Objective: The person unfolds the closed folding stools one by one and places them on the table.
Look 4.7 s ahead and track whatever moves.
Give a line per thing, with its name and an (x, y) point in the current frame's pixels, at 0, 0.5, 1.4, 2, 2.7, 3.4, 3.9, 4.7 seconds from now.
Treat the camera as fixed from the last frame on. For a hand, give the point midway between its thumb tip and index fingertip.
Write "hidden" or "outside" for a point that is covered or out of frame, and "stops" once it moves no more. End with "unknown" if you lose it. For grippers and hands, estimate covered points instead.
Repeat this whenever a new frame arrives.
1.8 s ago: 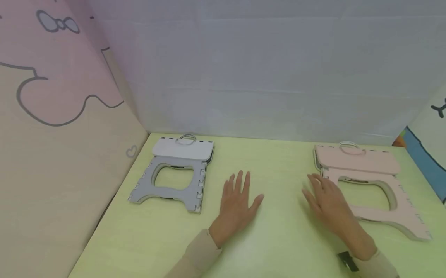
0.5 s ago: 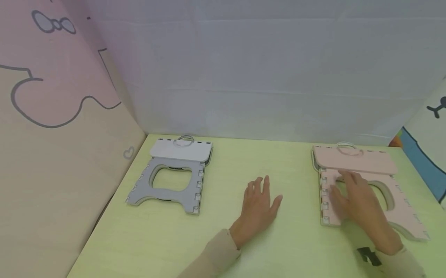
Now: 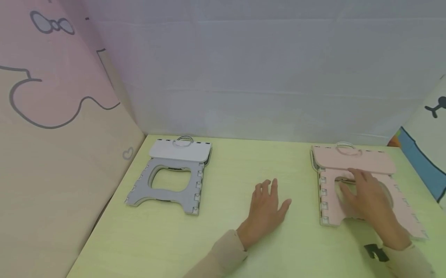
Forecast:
pink folding stool: (358, 170) (358, 170) (358, 170) (358, 170) (359, 174) (358, 174) (356, 175) (350, 176)
left hand: (281, 189) (294, 193) (312, 196) (324, 205) (327, 208) (326, 208) (324, 210) (314, 209)
right hand: (345, 178) (360, 179) (380, 186) (393, 191) (399, 197) (396, 199) (394, 203) (385, 202)

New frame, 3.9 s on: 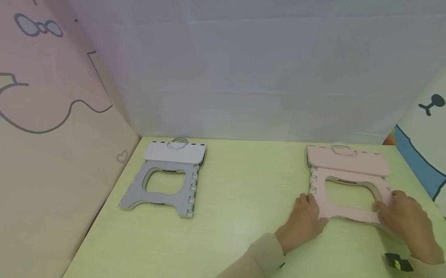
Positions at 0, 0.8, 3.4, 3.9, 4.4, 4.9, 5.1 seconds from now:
pink folding stool: (350, 175) (344, 177) (325, 180) (324, 182) (322, 183) stops
left hand: (319, 210) (309, 209) (278, 199) (275, 196) (271, 194) (269, 191) (267, 190)
right hand: (389, 202) (380, 202) (351, 209) (348, 212) (343, 216) (340, 217) (337, 219)

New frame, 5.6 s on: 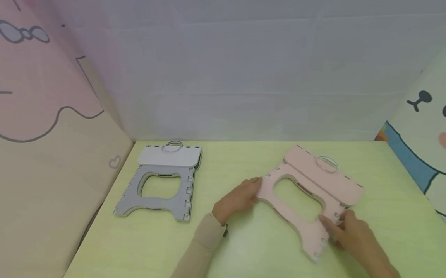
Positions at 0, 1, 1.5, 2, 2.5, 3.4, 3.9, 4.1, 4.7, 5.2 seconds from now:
left hand: (259, 187) (252, 182) (262, 185) (273, 200) (283, 211) (294, 225) (297, 229) (299, 231) (303, 234) (300, 237)
right hand: (328, 220) (319, 226) (326, 221) (342, 209) (346, 196) (343, 181) (342, 176) (340, 175) (337, 172) (335, 171)

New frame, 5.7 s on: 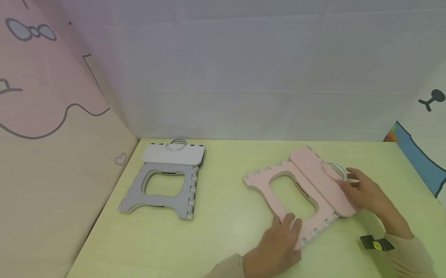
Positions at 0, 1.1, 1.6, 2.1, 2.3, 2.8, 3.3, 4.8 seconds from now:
pink folding stool: (311, 187) (310, 188) (311, 189) (310, 189) (310, 189) (310, 189) (312, 190) (320, 183)
left hand: (298, 236) (287, 231) (284, 230) (284, 227) (283, 226) (280, 223) (283, 223) (290, 222)
right hand: (342, 175) (346, 180) (348, 182) (349, 184) (349, 184) (350, 185) (353, 184) (369, 170)

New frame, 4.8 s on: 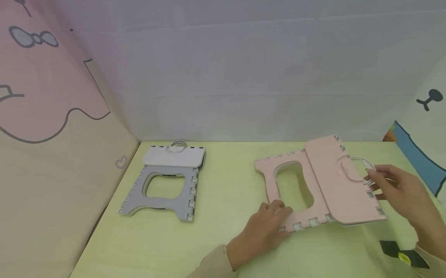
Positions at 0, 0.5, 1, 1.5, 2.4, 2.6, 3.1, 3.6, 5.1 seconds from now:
pink folding stool: (319, 184) (320, 182) (320, 180) (319, 177) (318, 173) (317, 173) (315, 171) (312, 169) (301, 166)
left hand: (290, 223) (291, 222) (292, 222) (291, 222) (292, 220) (292, 220) (294, 218) (295, 216) (294, 212)
right hand: (368, 170) (370, 166) (372, 161) (372, 157) (365, 152) (363, 150) (356, 148) (348, 145) (325, 141)

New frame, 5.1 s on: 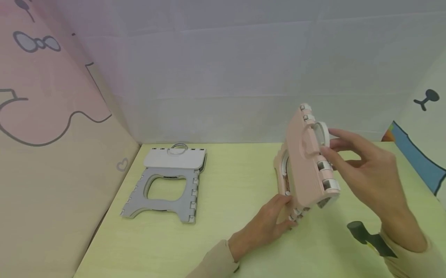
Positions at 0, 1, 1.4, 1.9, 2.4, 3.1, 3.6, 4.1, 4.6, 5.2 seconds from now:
right hand: (325, 141) (313, 144) (310, 147) (313, 149) (317, 156) (316, 169) (316, 175) (315, 183) (313, 188) (308, 196)

